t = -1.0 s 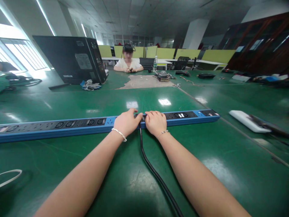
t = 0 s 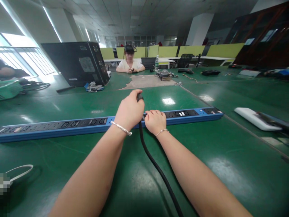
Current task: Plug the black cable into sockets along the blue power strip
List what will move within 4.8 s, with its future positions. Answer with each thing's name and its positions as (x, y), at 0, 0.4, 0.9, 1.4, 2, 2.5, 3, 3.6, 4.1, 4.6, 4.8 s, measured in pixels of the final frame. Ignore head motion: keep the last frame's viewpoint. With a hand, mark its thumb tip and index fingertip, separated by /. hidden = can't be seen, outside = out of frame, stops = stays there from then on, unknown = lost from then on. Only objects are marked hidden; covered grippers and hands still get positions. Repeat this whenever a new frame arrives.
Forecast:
black power cable with plug: (145, 149) (99, 158) (102, 157) (102, 159) (105, 161) (109, 163) (70, 166) (71, 167) (71, 169) (70, 170) (73, 171)
left hand: (140, 103)/(140, 96) (110, 115)/(109, 109) (112, 116)/(112, 111) (111, 116)/(112, 112) (114, 119)/(114, 116) (114, 119)/(115, 116) (80, 113)/(79, 114) (84, 120)/(82, 120) stops

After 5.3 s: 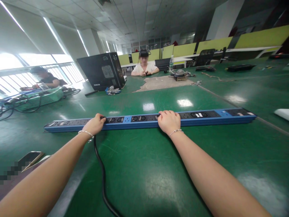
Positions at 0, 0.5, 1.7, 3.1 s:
black power cable with plug: (98, 157) (96, 153) (114, 157) (131, 153)
left hand: (106, 118)/(103, 118) (109, 108)/(108, 108) (129, 116)/(126, 115) (144, 112)/(144, 113)

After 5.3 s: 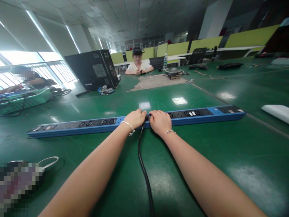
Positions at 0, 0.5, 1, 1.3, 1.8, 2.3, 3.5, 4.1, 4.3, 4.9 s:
black power cable with plug: hidden (141, 154) (143, 156) (150, 149) (200, 153) (196, 153) (195, 161) (196, 165) (200, 166) (261, 168)
right hand: (152, 116)/(149, 113) (142, 121)/(139, 114) (143, 118)/(139, 113) (151, 109)/(150, 103) (182, 109)/(180, 105) (180, 111)/(178, 107) (180, 115)/(185, 114) (179, 115)/(185, 116) (179, 114)/(185, 117) (214, 104)/(218, 111)

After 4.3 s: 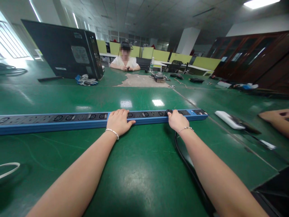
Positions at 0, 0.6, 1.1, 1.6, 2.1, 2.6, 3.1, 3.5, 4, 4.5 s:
black power cable with plug: (182, 156) (216, 152) (212, 152) (212, 152) (212, 155) (210, 155) (219, 154) (216, 151) (217, 152) (217, 153)
right hand: (169, 113)/(172, 116) (192, 108)/(194, 113) (188, 109)/(191, 114) (187, 109)/(190, 114) (185, 111)/(189, 115) (185, 111)/(189, 115) (195, 107)/(198, 113) (191, 108)/(194, 113) (191, 109)/(196, 115) (190, 111)/(194, 115)

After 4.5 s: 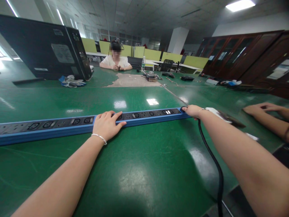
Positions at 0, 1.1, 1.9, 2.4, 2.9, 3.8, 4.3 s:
black power cable with plug: (208, 149) (211, 147) (200, 148) (200, 147) (201, 149) (200, 154) (200, 150)
right hand: (181, 109)/(186, 113) (187, 100)/(190, 107) (178, 105)/(181, 113) (177, 106)/(181, 113) (175, 108)/(180, 113) stops

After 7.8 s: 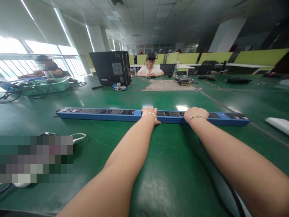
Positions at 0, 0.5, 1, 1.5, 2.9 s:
black power cable with plug: hidden hidden (207, 150) (211, 147) (189, 141)

